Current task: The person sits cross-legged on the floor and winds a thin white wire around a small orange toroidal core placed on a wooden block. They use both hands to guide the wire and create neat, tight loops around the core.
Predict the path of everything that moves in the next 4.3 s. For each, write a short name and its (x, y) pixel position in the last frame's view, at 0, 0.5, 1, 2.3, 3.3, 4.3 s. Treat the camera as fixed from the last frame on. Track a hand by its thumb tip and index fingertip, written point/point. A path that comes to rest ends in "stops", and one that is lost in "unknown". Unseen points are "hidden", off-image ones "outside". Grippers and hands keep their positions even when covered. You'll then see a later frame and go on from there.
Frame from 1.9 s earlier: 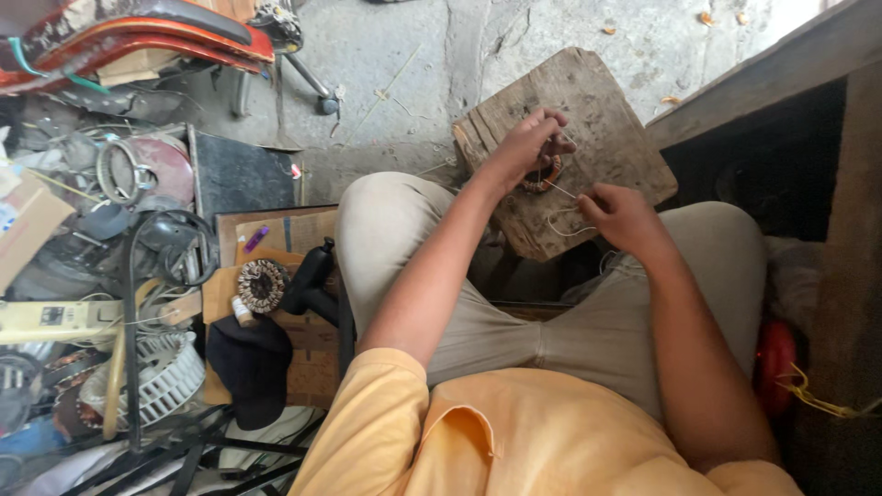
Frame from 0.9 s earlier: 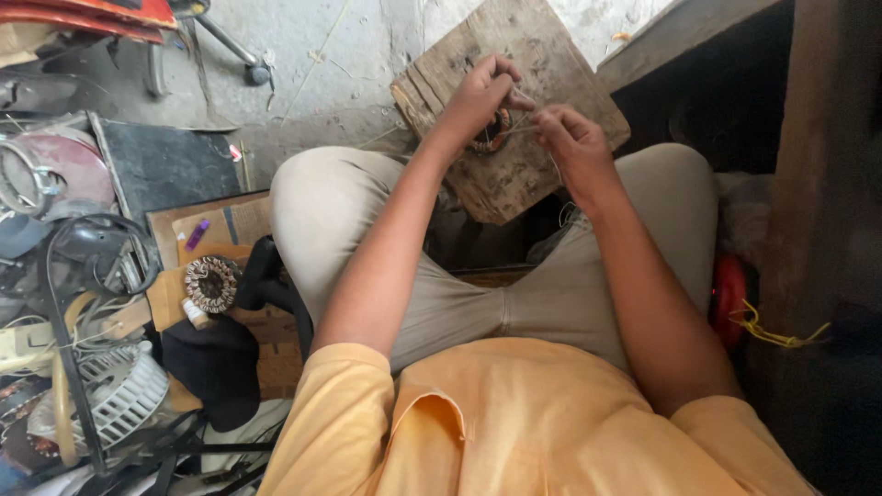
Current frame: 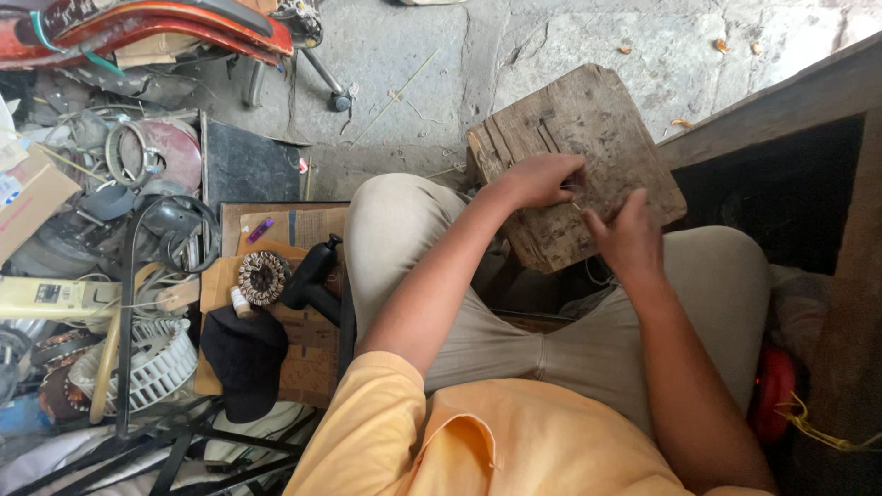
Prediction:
thin white wire: (579, 209) (580, 216) (601, 264) (606, 218) (574, 204) (588, 196)
right hand: (584, 214)/(623, 204) (582, 235)/(587, 221) (595, 197)/(576, 204) (639, 232)/(653, 230) (584, 202)/(585, 219) (588, 183)/(586, 197)

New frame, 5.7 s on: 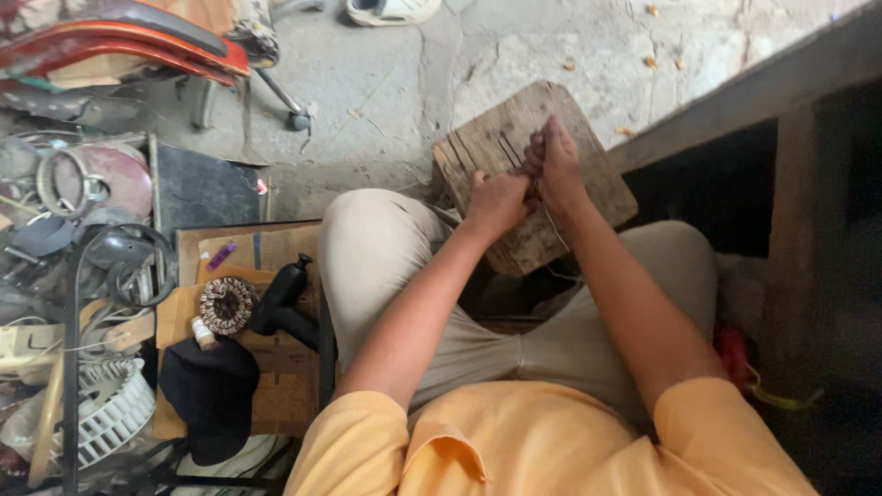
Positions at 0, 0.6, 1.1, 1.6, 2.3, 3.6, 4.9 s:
thin white wire: (553, 225) (566, 250) (687, 216) (597, 188) (558, 151) stops
right hand: (554, 122)/(542, 143) (562, 124)/(556, 152) (733, 74)/(693, 92) (688, 81)/(679, 87) (575, 235)/(566, 230) (573, 227)/(574, 219) (588, 187)/(594, 186)

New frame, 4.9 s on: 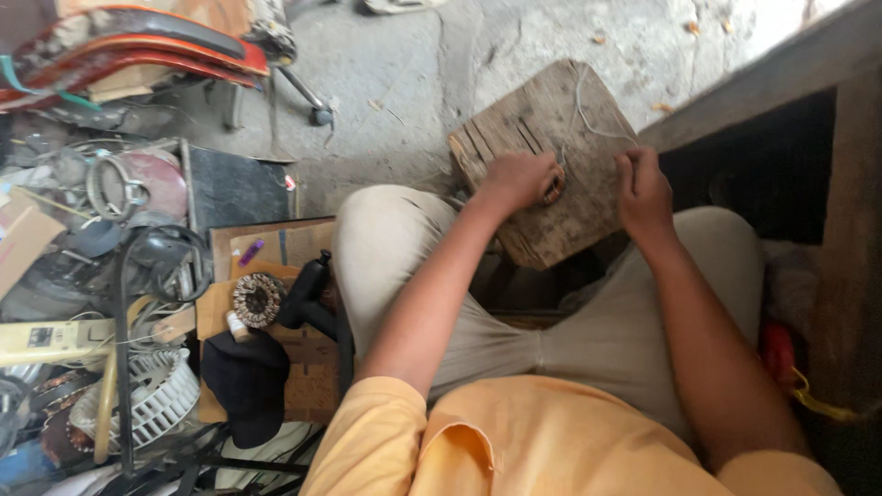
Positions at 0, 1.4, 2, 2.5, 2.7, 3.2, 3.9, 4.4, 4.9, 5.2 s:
left hand: (556, 171)/(543, 167) (536, 159)/(527, 162) (536, 161)/(527, 160) (538, 162)/(527, 164) (538, 162)/(529, 161) (546, 170)/(538, 166) stops
right hand: (620, 157)/(628, 155) (569, 191)/(569, 188) (564, 196)/(569, 187) (563, 192)/(568, 188) (565, 194)/(570, 189) (561, 191)/(579, 194) (568, 187)/(573, 177) (561, 184)/(565, 173) (564, 171)/(568, 168) (556, 175)/(561, 173)

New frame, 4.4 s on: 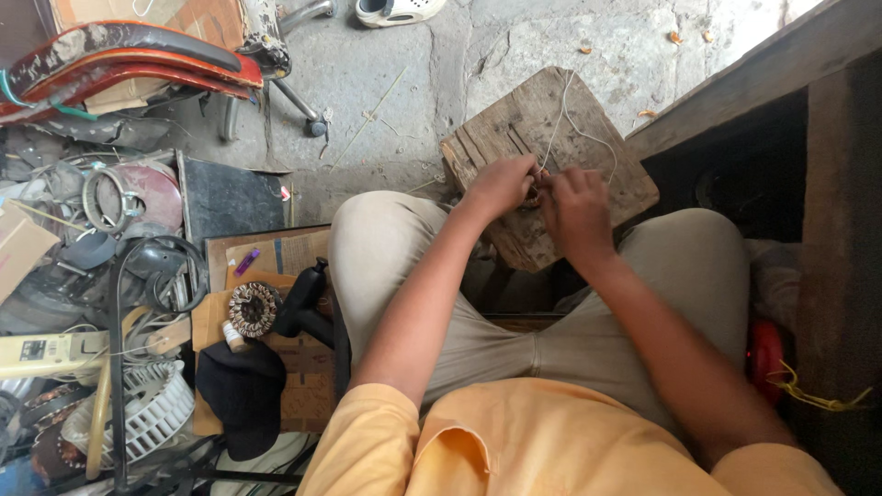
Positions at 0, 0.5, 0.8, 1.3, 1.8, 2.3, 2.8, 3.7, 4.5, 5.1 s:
thin white wire: (569, 118) (573, 123) (572, 120) (568, 117) (561, 117) (562, 116) (550, 139) (559, 127) (569, 101) (593, 156)
left hand: (530, 182)/(527, 182) (527, 179)/(528, 174) (527, 176)/(527, 170) (528, 179)/(530, 170) (530, 185)/(531, 176) (532, 185)/(529, 176) (526, 183)/(529, 173) (523, 180)/(525, 172) (528, 180)/(523, 167) (526, 180)/(528, 159)
right hand: (543, 193)/(546, 182) (545, 180)/(550, 177) (538, 184)/(543, 182) (538, 188)/(545, 183) (545, 180)/(547, 172) (556, 177)/(556, 172) (605, 186)/(603, 181) (573, 309)/(533, 294) (570, 35)/(566, 32) (713, 89)/(753, 27)

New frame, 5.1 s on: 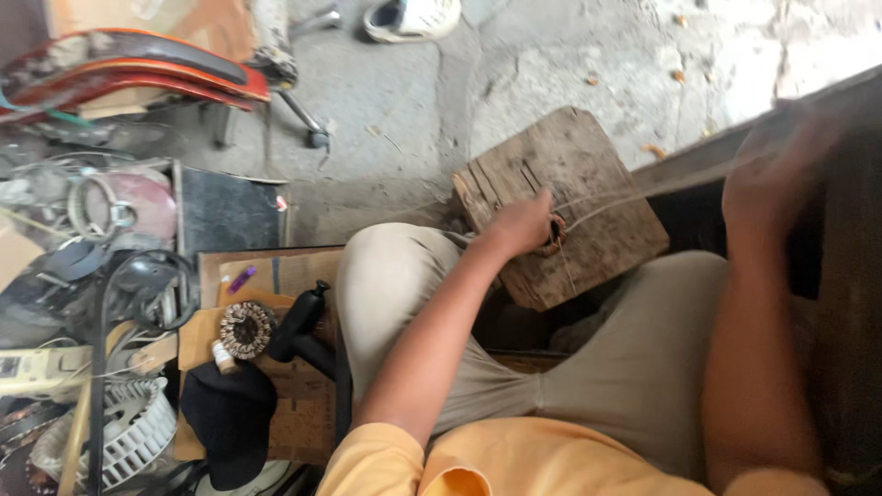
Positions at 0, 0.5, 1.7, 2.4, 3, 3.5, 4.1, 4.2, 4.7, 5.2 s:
thin white wire: (606, 201) (609, 230) (601, 223) (646, 404) (613, 352) (613, 352) (567, 316) stops
right hand: (727, 147)/(770, 93) (642, 321)/(724, 272) (539, 273)/(530, 266) outside (597, 480)/(575, 430) (621, 271)/(629, 257) (583, 229)/(584, 230) (585, 234)/(580, 235) (573, 228)/(583, 233) (582, 236)/(597, 243)

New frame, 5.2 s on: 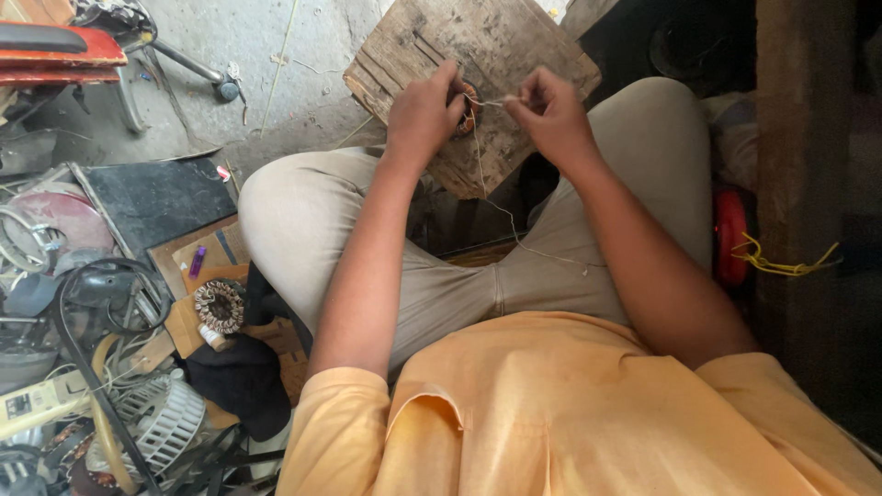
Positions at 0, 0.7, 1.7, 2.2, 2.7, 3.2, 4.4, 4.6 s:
copper-wound toroidal core: (462, 107) (457, 115) (460, 115) (462, 115) (460, 117) (459, 117) (442, 112) (444, 112)
thin white wire: (487, 197) (490, 197) (492, 194) (496, 195) (501, 198) stops
left hand: (462, 99)/(454, 88) (468, 103)/(462, 97) (468, 118)/(462, 105) (459, 122)/(458, 109) (464, 129)/(463, 116) (462, 122)/(454, 115) (431, 113)/(427, 102) (432, 114)/(428, 102)
right hand: (506, 104)/(525, 107) (502, 84)/(488, 103) (485, 119)/(494, 118) (482, 130)/(491, 127) (484, 119)/(493, 116) (484, 119)/(494, 117) (466, 117)/(469, 114) (467, 115)/(469, 113)

